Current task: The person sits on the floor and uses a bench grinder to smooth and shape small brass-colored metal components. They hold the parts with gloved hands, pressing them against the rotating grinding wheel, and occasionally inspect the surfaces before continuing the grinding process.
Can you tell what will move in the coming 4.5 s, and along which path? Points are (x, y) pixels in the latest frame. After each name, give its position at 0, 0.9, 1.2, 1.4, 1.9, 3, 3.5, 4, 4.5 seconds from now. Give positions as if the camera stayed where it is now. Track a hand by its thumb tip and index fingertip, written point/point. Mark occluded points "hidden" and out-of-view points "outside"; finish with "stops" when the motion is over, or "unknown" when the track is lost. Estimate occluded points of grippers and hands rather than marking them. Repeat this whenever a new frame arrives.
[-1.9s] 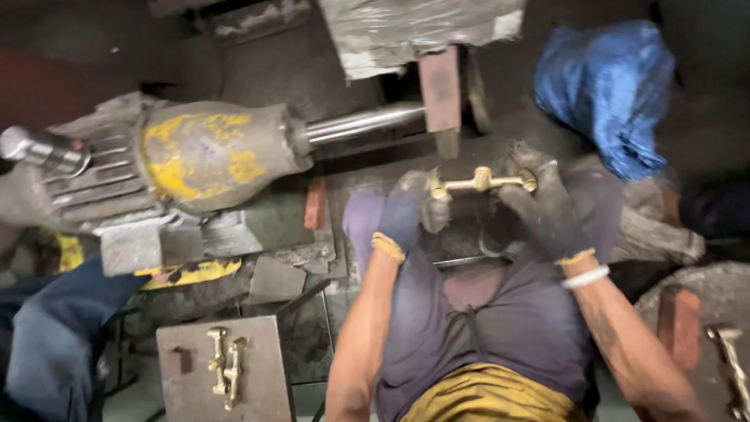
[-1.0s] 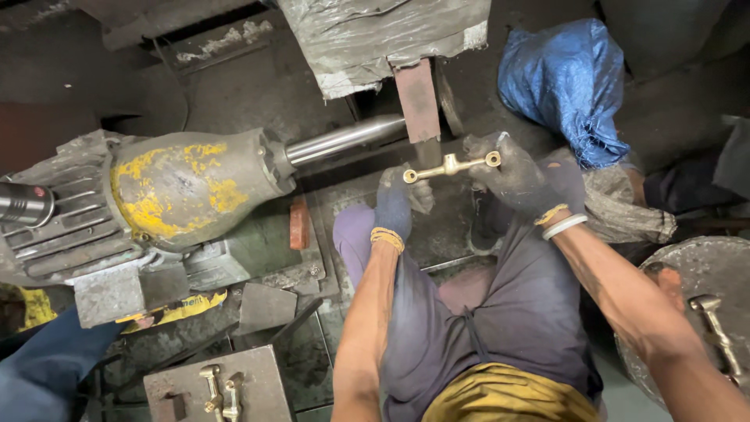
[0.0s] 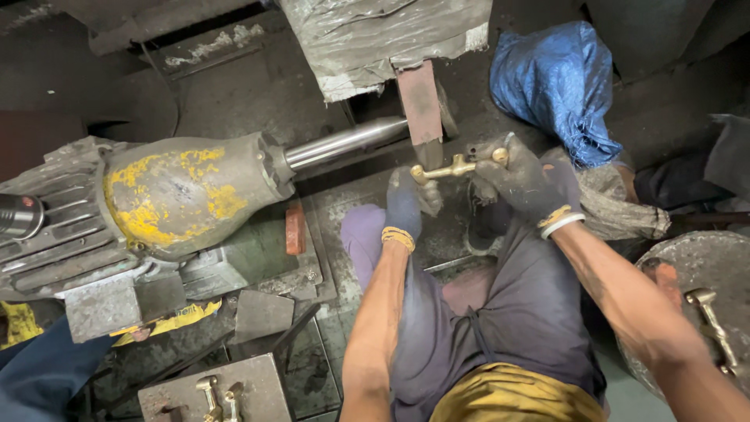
brass faucet body with three ports: (459, 168) (462, 169) (456, 172) (466, 203) (465, 193) (458, 169) (458, 167) (462, 165) (461, 161)
left hand: (410, 166)/(417, 174) (409, 166)/(422, 177) (405, 168)/(418, 177) (408, 190)/(421, 198) (412, 201)/(422, 204) (418, 170)/(428, 175) (420, 169)/(431, 177) stops
right hand: (478, 165)/(484, 159) (484, 162)/(487, 160) (473, 164)/(476, 167) (487, 204)/(490, 193) (482, 180)/(483, 186) (473, 145)/(463, 146) (474, 143)/(467, 144) (474, 143)/(466, 143) (471, 137)/(465, 138)

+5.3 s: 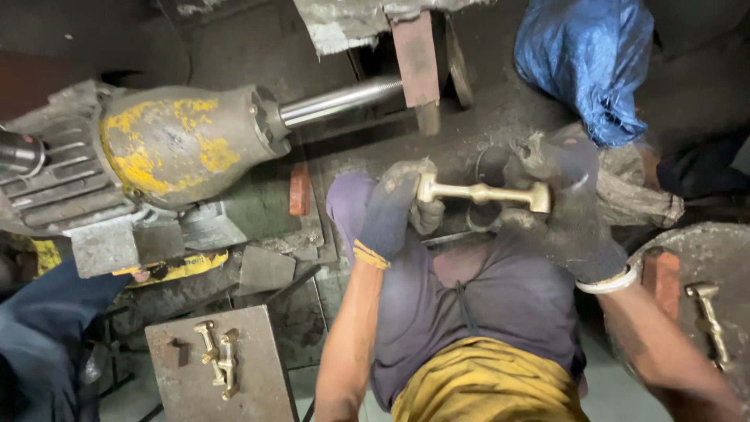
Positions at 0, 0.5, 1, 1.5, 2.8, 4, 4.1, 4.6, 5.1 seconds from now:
brass faucet body with three ports: (480, 193) (457, 142) (445, 135) (447, 135) (441, 139) (478, 272) (486, 273) (494, 244) (493, 233)
left hand: (413, 171)/(426, 178) (405, 134)/(412, 143) (399, 132)/(407, 140) (404, 131)/(411, 139) (397, 129)/(410, 141) (468, 214)/(489, 197) (480, 211)/(501, 192) (480, 183)/(478, 179) (458, 179)/(451, 183)
right hand: (507, 211)/(514, 180) (478, 146)/(486, 124) (458, 130)/(467, 114) (457, 129)/(467, 108) (459, 123)/(463, 127) (619, 271)/(656, 233) (619, 271)/(647, 235) (602, 311)/(592, 255) (554, 299)/(562, 274)

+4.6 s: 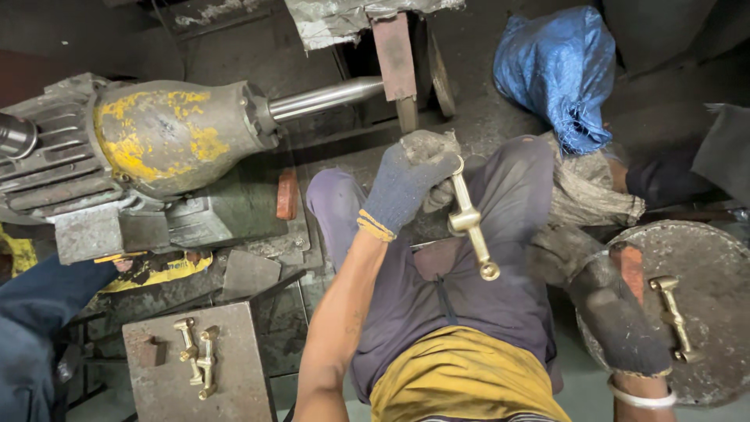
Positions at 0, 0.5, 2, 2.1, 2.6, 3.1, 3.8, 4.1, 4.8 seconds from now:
brass faucet body with three ports: (468, 218) (466, 206) (421, 129) (425, 125) (423, 121) (427, 116) (433, 117) (438, 123) (433, 119)
left hand: (452, 159)/(451, 157) (431, 156)/(426, 161) (375, 138)/(382, 134) (378, 130)/(385, 127) (379, 122)/(386, 130) (379, 115)/(386, 122) (385, 116)/(391, 125) stops
right hand: (572, 281)/(562, 231) (530, 279)/(537, 253) (466, 117)/(463, 105) (464, 113)/(461, 100) (452, 108)/(452, 113) (458, 103)/(452, 103) (468, 103)/(463, 107) (475, 109)/(478, 103) (466, 98)/(459, 103)

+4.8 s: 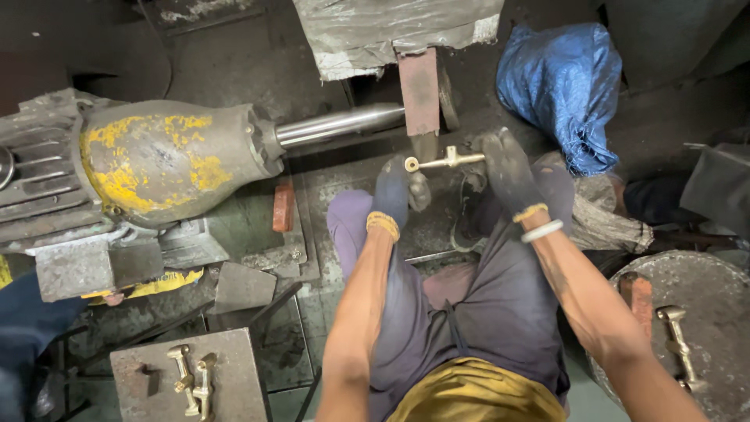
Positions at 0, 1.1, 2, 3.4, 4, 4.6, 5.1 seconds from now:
brass faucet body with three ports: (451, 159) (448, 160) (475, 303) (497, 309) (498, 249) (446, 163) (442, 156)
left hand: (398, 157)/(409, 169) (394, 157)/(406, 169) (429, 252)/(469, 232) (494, 258)/(501, 219) (445, 215)/(448, 211) (397, 169)/(403, 165) (398, 155)/(406, 159)
right hand: (488, 140)/(479, 143) (482, 145)/(477, 142) (488, 341)/(466, 328) (512, 344)/(481, 319) (554, 282)/(549, 234) (470, 147)/(472, 125) (465, 133)/(465, 146)

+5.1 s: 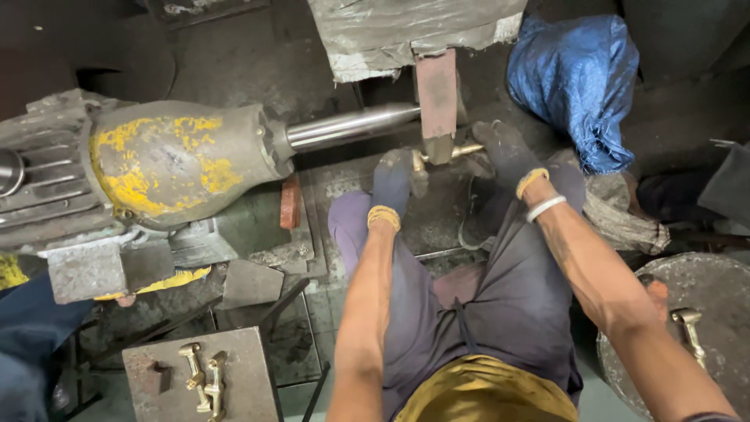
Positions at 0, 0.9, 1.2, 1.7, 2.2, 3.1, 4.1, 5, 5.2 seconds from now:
brass faucet body with three ports: (451, 152) (466, 157) (468, 160) (475, 150) (478, 148) (527, 280) (530, 282) (472, 153) (471, 150)
left hand: (406, 152)/(414, 155) (421, 152)/(427, 167) (417, 152)/(424, 166) (424, 156)/(431, 165) (427, 156)/(437, 167) (442, 259)/(457, 238) (453, 261)/(466, 256) (436, 170)/(427, 165) (440, 171)/(428, 162)
right hand: (475, 129)/(475, 142) (493, 133)/(489, 140) (498, 136)/(493, 135) (499, 120)/(500, 128) (502, 116)/(505, 125) (577, 281)/(575, 264) (564, 315)/(592, 245) (505, 124)/(499, 136) (491, 160)/(502, 112)

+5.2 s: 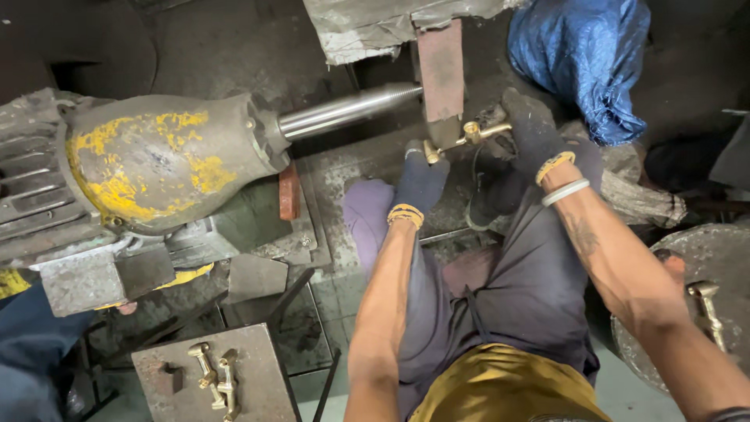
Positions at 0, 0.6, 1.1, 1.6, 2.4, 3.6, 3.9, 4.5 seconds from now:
brass faucet body with three ports: (472, 135) (481, 127) (481, 132) (503, 247) (498, 317) (418, 181) (407, 172) (403, 168)
red-orange polishing compound bar: (673, 271) (673, 271) (673, 271) (673, 271) (673, 271) (635, 275) (517, 245) (446, 201)
left hand: (441, 159)/(428, 150) (456, 152)/(442, 152) (456, 155)/(445, 155) (461, 239)/(459, 207) (498, 301)/(518, 291) (387, 166)/(387, 167) (376, 161)/(373, 163) (374, 161)/(360, 152)
right hand: (494, 144)/(504, 93) (510, 93)/(505, 110) (514, 87)/(506, 104) (570, 250)/(566, 244) (537, 318)/(524, 261) (668, 288)/(676, 269) (536, 240)/(527, 218) (442, 189)/(439, 183)

